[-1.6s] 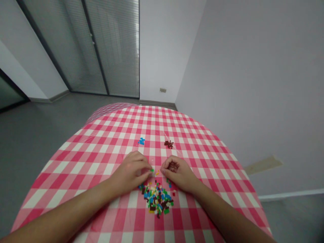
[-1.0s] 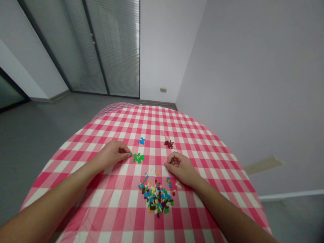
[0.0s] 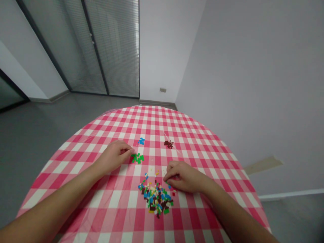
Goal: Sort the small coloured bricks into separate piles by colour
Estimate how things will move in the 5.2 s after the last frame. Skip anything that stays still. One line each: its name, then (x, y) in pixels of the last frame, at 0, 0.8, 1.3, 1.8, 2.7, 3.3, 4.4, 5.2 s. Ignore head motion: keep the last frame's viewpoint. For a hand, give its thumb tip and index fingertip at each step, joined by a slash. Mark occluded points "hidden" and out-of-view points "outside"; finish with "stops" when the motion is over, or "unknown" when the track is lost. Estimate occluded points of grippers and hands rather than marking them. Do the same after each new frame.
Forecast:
small green brick: (167, 183) (164, 186) (156, 175) (157, 175) (157, 175) (156, 175) (131, 155) hidden
left hand: (135, 150)/(133, 156) (156, 178)/(153, 185) (155, 175)/(157, 175) (155, 174)/(157, 177) (156, 175)/(162, 178) (156, 175)/(156, 178) (130, 156)/(131, 158) (133, 153)/(134, 154)
right hand: (171, 180)/(164, 186) (167, 185)/(166, 188) (158, 176)/(166, 170) (157, 175)/(164, 171) (158, 182)/(165, 174) (157, 177)/(164, 174) (162, 170)/(167, 169) (172, 184)/(164, 189)

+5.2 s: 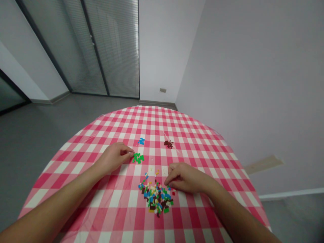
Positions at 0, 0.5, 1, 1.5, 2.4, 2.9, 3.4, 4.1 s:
small green brick: (168, 186) (166, 186) (165, 186) (164, 175) (157, 176) (157, 174) (157, 173) (130, 155)
left hand: (133, 153)/(135, 154) (146, 166)/(148, 169) (154, 175)/(154, 179) (154, 175)/(155, 179) (155, 176)/(158, 178) (154, 173)/(156, 179) (155, 174)/(157, 173) (129, 154)/(127, 157)
right hand: (171, 183)/(164, 188) (172, 187)/(164, 191) (173, 186)/(164, 190) (167, 178)/(163, 179) (158, 177)/(166, 170) (158, 176)/(157, 176) (158, 173)/(156, 174) (163, 167)/(159, 168)

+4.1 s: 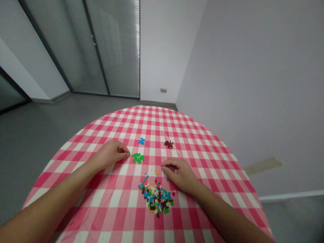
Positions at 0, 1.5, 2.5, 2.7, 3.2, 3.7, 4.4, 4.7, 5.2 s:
small blue brick: (168, 191) (167, 191) (163, 174) (159, 172) (156, 173) (159, 174) (152, 164) (132, 145) (134, 146)
left hand: (129, 153)/(128, 156) (153, 177)/(154, 180) (155, 180)/(157, 183) (155, 178)/(156, 177) (154, 172)/(157, 174) (155, 174)/(156, 177) (149, 164)/(150, 164) (133, 145)/(132, 148) (133, 147)/(133, 150)
right hand: (163, 167)/(160, 168) (172, 193)/(164, 194) (163, 178)/(166, 173) (158, 172)/(165, 170) (156, 179)/(160, 169) (157, 178)/(160, 173) (160, 170)/(160, 167) (166, 165)/(164, 162) (166, 165)/(163, 161)

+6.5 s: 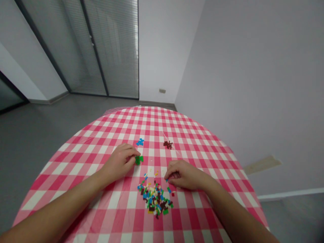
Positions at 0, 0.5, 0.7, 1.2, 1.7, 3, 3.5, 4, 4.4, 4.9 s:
tiny blue brick: (167, 180) (163, 169) (160, 171) (156, 175) (156, 176) (134, 148) (138, 145) hidden hidden hidden
left hand: (133, 156)/(140, 158) (147, 167)/(150, 168) (152, 171)/(154, 173) (155, 175)/(155, 177) (156, 176)/(156, 179) (129, 149)/(134, 149) (130, 147)/(136, 146) (132, 150)/(137, 153) (136, 158)/(142, 162) (137, 159)/(143, 163)
right hand: (173, 180)/(165, 182) (166, 171)/(162, 173) (161, 171)/(160, 172) (157, 176)/(157, 176) (156, 176)/(159, 175) (161, 167)/(163, 167) (161, 167)/(163, 168) (170, 186)/(165, 188) (171, 189)/(164, 192) (168, 188)/(161, 193)

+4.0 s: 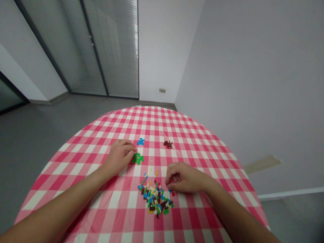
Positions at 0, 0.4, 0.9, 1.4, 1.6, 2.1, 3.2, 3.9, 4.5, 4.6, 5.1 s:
small blue brick: hidden hidden (163, 189) (162, 177) (160, 169) (156, 176) hidden (157, 177) (157, 175) stops
left hand: (133, 150)/(137, 153) (136, 158)/(143, 162) (137, 159)/(144, 163) (143, 164)/(149, 167) (150, 168)/(153, 170) (155, 175)/(157, 177) (156, 179)/(157, 181) (155, 176)/(157, 177) (155, 174)/(157, 176) stops
right hand: (171, 186)/(166, 187) (171, 188)/(164, 192) (169, 187)/(161, 193) (164, 177)/(160, 178) (162, 171)/(159, 171) (156, 178)/(155, 177) (156, 184)/(158, 183) (157, 177)/(158, 181) (157, 176)/(156, 181) (158, 174)/(157, 181) (157, 174)/(156, 177)

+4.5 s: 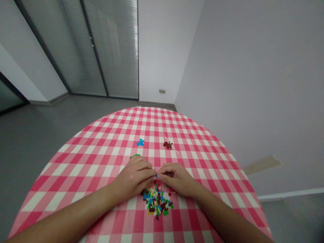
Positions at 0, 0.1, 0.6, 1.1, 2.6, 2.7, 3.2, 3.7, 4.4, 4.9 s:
small blue brick: (156, 175) (156, 176) (156, 175) (157, 174) (137, 146) stops
left hand: (154, 175)/(157, 177) (154, 175)/(156, 178) (155, 175)/(154, 177) (156, 174)/(158, 173) (131, 149)/(136, 148) (131, 150)/(137, 147) (136, 152)/(140, 153) (153, 173)/(158, 176) stops
right hand: (157, 177)/(156, 181) (157, 175)/(157, 182) (157, 175)/(155, 177) (158, 172)/(158, 176) (159, 176)/(155, 176) (159, 176)/(154, 177) (162, 172)/(160, 174) (159, 172)/(161, 171) (157, 175)/(161, 174) (157, 175)/(161, 173)

